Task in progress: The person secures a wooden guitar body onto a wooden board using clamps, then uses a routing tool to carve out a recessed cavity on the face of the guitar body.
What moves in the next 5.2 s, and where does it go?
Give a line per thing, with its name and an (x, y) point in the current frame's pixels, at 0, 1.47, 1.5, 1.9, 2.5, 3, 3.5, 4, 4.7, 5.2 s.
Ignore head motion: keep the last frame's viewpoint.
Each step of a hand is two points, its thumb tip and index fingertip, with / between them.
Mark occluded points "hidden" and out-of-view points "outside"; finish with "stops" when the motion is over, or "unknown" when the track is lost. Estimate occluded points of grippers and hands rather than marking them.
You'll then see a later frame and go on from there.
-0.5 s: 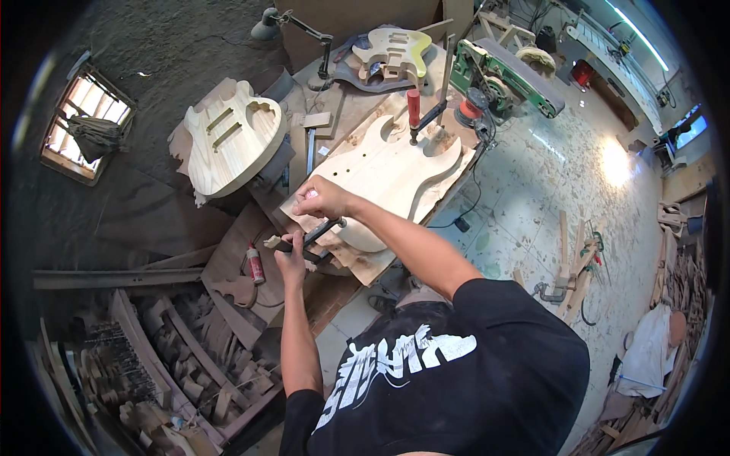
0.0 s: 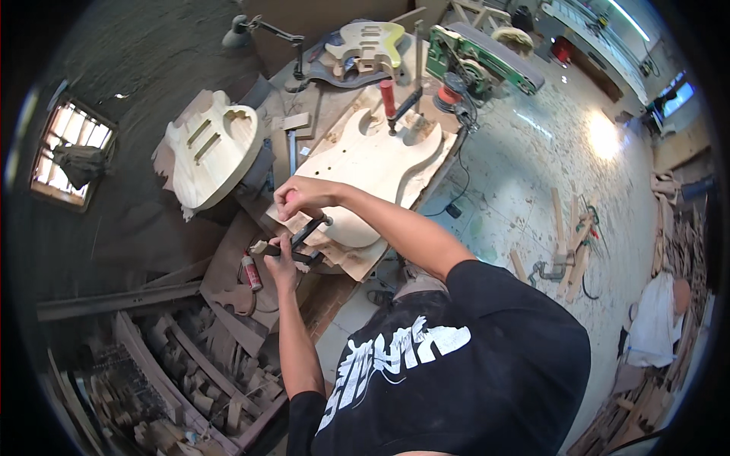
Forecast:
left hand: (286, 234)/(290, 241) (390, 310)/(382, 311) (396, 301)/(387, 302) (418, 213)/(415, 217) (396, 175)/(361, 171) (402, 184)/(357, 177) stops
right hand: (284, 218)/(293, 216) (514, 286)/(515, 287) (514, 286)/(515, 287) (498, 261)/(495, 266) (448, 141)/(435, 155) (430, 142)/(418, 155) (427, 134)/(417, 150) (421, 149)/(415, 145) (426, 142)/(414, 144) (430, 139)/(414, 145)

